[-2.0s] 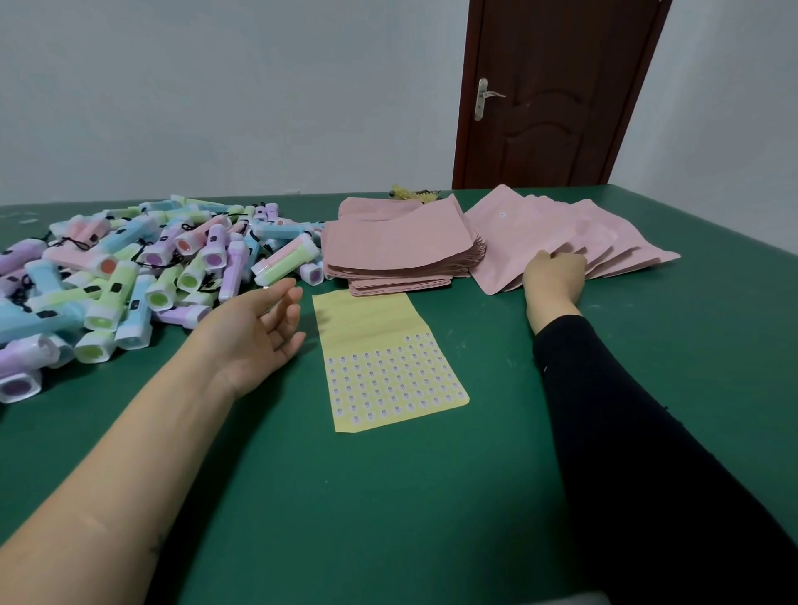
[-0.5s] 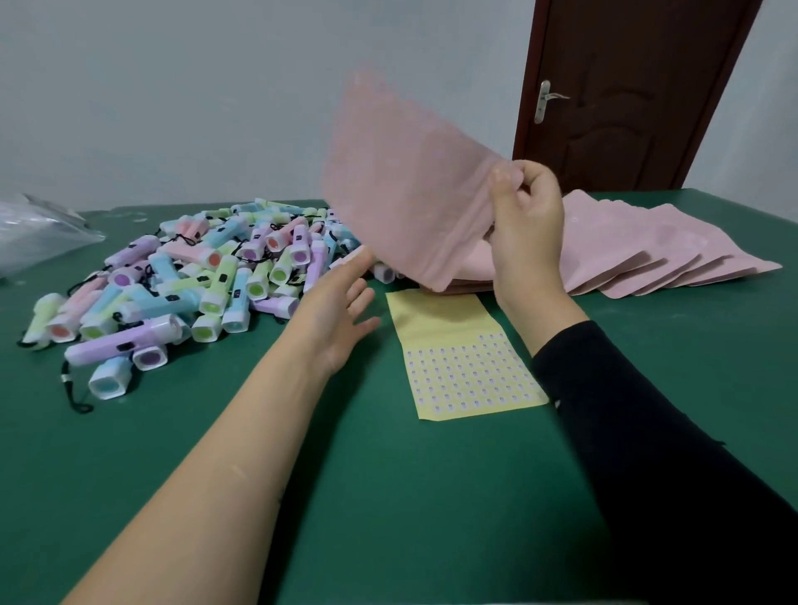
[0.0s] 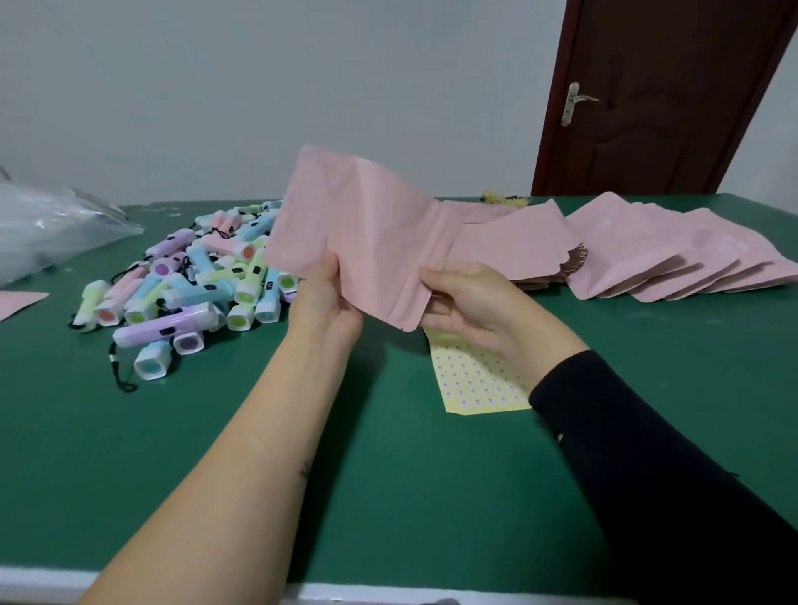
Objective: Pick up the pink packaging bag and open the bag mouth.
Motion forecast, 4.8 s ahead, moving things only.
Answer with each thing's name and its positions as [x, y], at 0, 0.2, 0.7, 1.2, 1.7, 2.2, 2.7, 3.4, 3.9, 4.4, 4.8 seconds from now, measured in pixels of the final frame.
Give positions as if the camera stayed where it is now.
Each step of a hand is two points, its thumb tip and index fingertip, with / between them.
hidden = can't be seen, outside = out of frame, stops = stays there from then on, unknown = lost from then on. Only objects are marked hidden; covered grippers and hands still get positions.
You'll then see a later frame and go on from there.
pink zip packaging bag: [364, 234] [411, 225] [377, 215] [398, 258] [404, 226] [381, 198] [381, 200] [380, 214] [425, 211] [397, 222] [412, 227]
left hand: [342, 242]/[346, 238] [342, 253]/[317, 262] [413, 231]/[398, 236] [405, 229]/[404, 209] [399, 213]/[381, 230] [396, 208]/[381, 236] [392, 208]/[385, 236] [402, 239]/[398, 260] [418, 243]/[425, 257] [407, 252]/[421, 254] [413, 247]/[412, 257]
right hand: [416, 274]/[405, 278] [445, 245]/[445, 271] [422, 248]/[402, 248] [434, 247]/[422, 245] [433, 229]/[434, 242] [397, 265]/[379, 248] [386, 261]/[380, 263] [427, 248]/[421, 264] [441, 259]/[428, 270] [439, 266]/[439, 282] [439, 264]/[416, 231]

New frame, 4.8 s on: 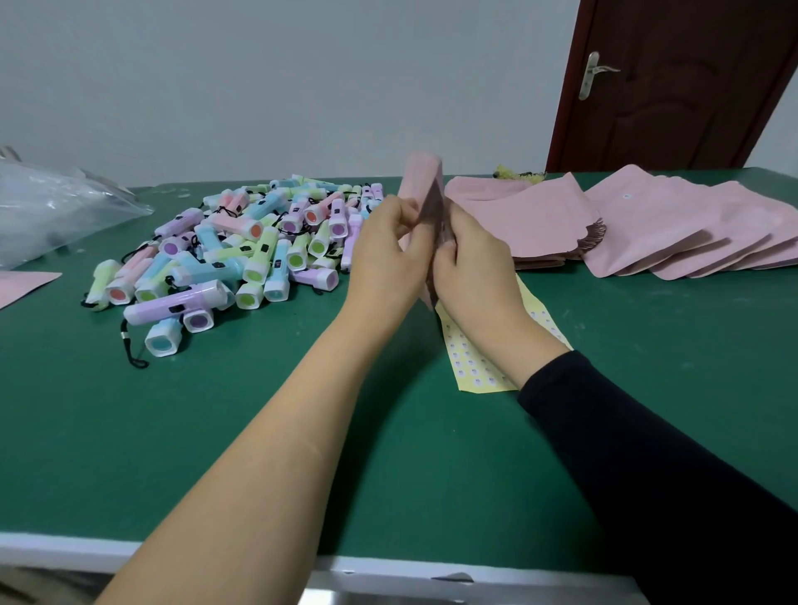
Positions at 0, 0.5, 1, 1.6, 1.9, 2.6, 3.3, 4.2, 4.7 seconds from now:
pink zip packaging bag: [423, 200] [424, 206] [431, 217] [438, 207] [436, 211] [385, 204] [410, 181] [364, 243] [389, 199]
left hand: [424, 221]/[423, 232] [420, 252]/[405, 203] [393, 255]/[393, 167] [410, 249]/[379, 181] [430, 266]/[466, 250] [407, 250]/[367, 196] [421, 244]/[364, 189] [281, 229]/[279, 231] [361, 170]/[404, 208]
right hand: [451, 239]/[427, 205] [426, 261]/[406, 208] [471, 255]/[459, 200] [456, 251]/[450, 254] [446, 250]/[439, 208] [413, 191]/[387, 243] [439, 193]/[400, 224] [417, 308]/[451, 307] [387, 249]/[385, 252]

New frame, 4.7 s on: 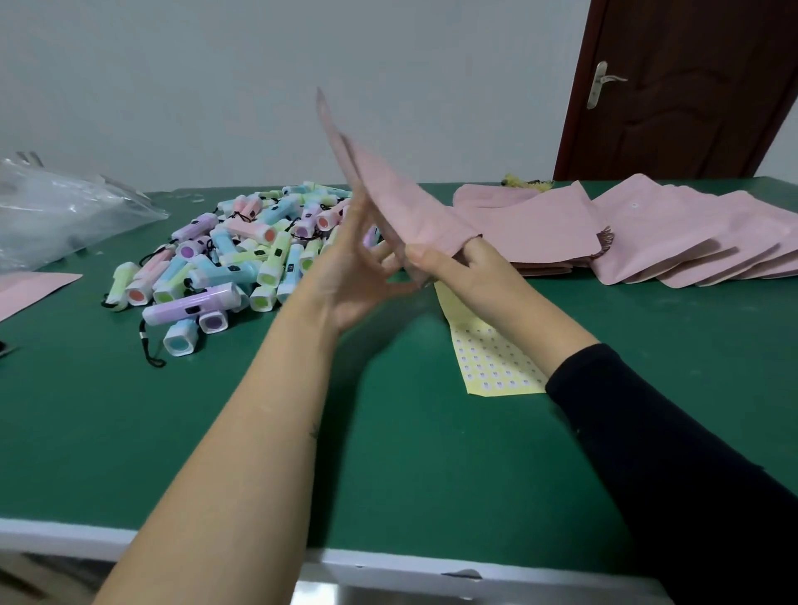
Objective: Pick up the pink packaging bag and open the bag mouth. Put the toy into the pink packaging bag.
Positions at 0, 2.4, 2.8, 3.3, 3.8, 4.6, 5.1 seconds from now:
pink zip packaging bag: [401, 206] [434, 228] [295, 201] [299, 201] [312, 187] [373, 196] [384, 192]
purple toy flashlight: [328, 282] [328, 282] hidden hidden hidden [382, 209] [382, 229]
left hand: [376, 179]/[415, 214] [452, 222]/[469, 239] [311, 197]/[336, 208] [245, 180]/[329, 188] [254, 168]/[345, 170] [334, 185]/[418, 194] [324, 166]/[421, 189]
right hand: [399, 254]/[397, 257] [435, 280]/[431, 297] [393, 272]/[378, 259] [350, 280]/[358, 272] [375, 255]/[369, 245] [392, 213]/[381, 210] [476, 230]/[477, 192]

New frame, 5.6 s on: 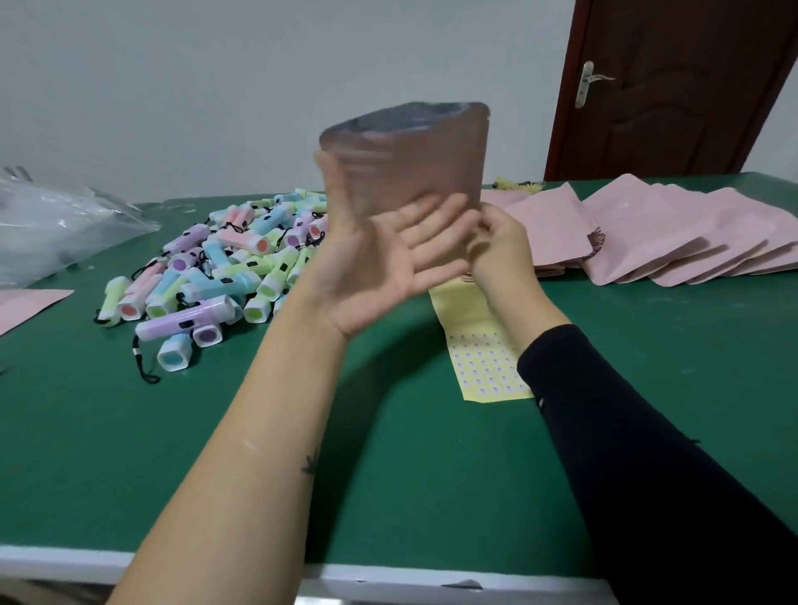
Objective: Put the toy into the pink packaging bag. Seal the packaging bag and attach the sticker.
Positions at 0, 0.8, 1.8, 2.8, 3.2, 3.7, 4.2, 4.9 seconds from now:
pink zip packaging bag: [409, 162] [399, 244] [430, 190] [406, 219] [401, 217] [407, 223] [400, 241] [405, 258]
left hand: [331, 151]/[442, 202] [380, 236]/[381, 234] [427, 224]/[398, 175] [388, 268]/[394, 256] [393, 279]/[395, 261] [396, 278]/[397, 260] [394, 273]/[386, 262] [392, 260]/[395, 260]
right hand: [458, 221]/[443, 222] [412, 253]/[412, 248] [432, 186]/[416, 196] [418, 273]/[418, 261] [424, 270]/[428, 263] [416, 282]/[418, 268] [411, 277]/[415, 275] [411, 251]/[418, 255]

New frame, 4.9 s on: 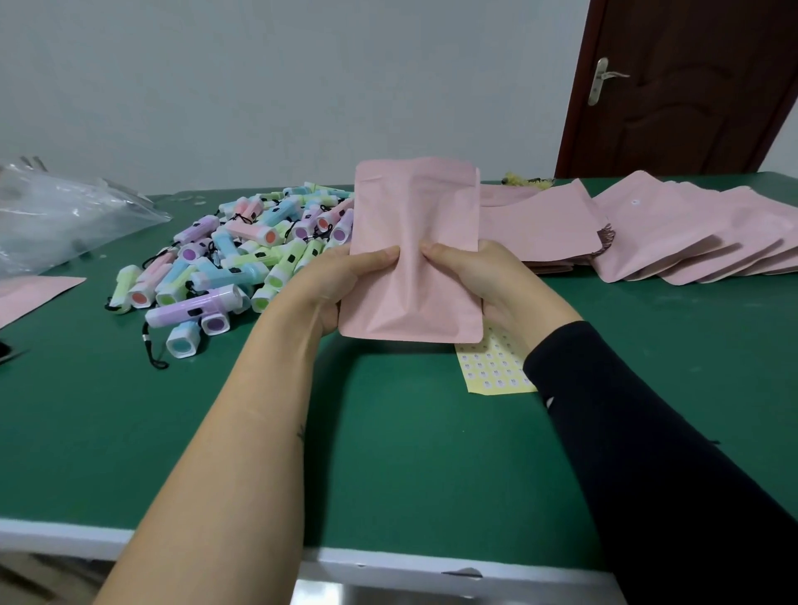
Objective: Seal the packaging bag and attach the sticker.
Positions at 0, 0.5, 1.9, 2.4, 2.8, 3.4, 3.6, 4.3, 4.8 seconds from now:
pink zip packaging bag: [413, 251] [412, 255] [418, 271] [414, 282] [412, 287] [421, 284] [418, 294] [417, 305] [414, 310]
left hand: [400, 252]/[402, 252] [400, 250]/[401, 251] [415, 246]/[407, 245] [395, 245]/[387, 236] [362, 227]/[362, 231] [364, 219]/[361, 223] [374, 223]/[361, 210] [382, 230]/[372, 239] [391, 231]/[371, 251]
right hand: [419, 243]/[426, 248] [420, 237]/[422, 247] [412, 253]/[425, 255] [411, 254]/[427, 255] [409, 262]/[416, 262] [420, 257]/[439, 256] [410, 266]/[425, 267] [405, 278]/[420, 275] [402, 288]/[418, 284]

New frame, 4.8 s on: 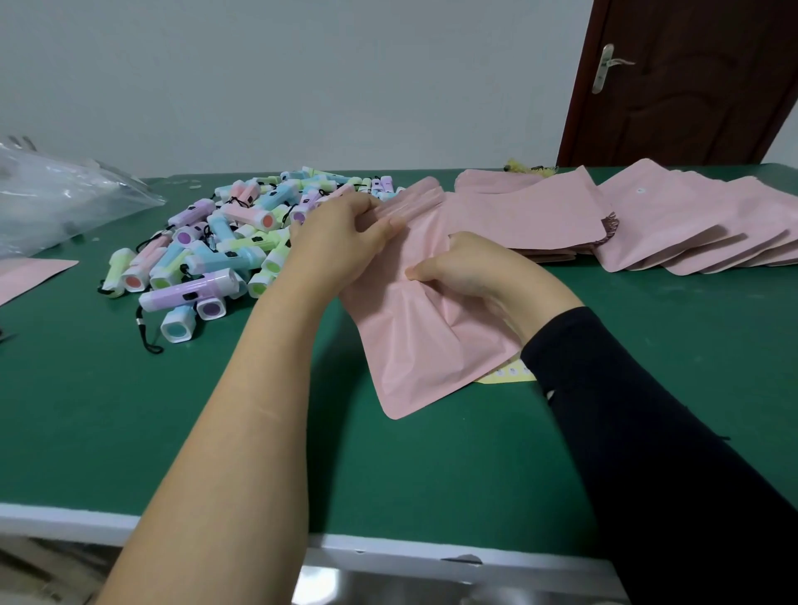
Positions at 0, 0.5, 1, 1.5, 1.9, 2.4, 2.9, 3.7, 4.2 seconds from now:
pink zip packaging bag: [414, 297] [410, 305] [409, 310] [408, 307] [422, 291] [435, 278] [439, 267] [414, 224] [363, 200]
left hand: [392, 215]/[371, 235] [397, 213]/[382, 231] [412, 203]/[406, 212] [394, 209]/[370, 233] [383, 215]/[365, 241] [374, 214]/[351, 244] [366, 205]/[351, 244] [377, 219]/[365, 201] [343, 182]/[370, 187]
right hand: [402, 274]/[419, 271] [404, 285]/[411, 284] [396, 286]/[410, 288] [402, 284]/[405, 283] [407, 269]/[417, 265] [421, 256]/[430, 253] [425, 246]/[439, 240] [435, 230]/[431, 239] [399, 218]/[396, 182]

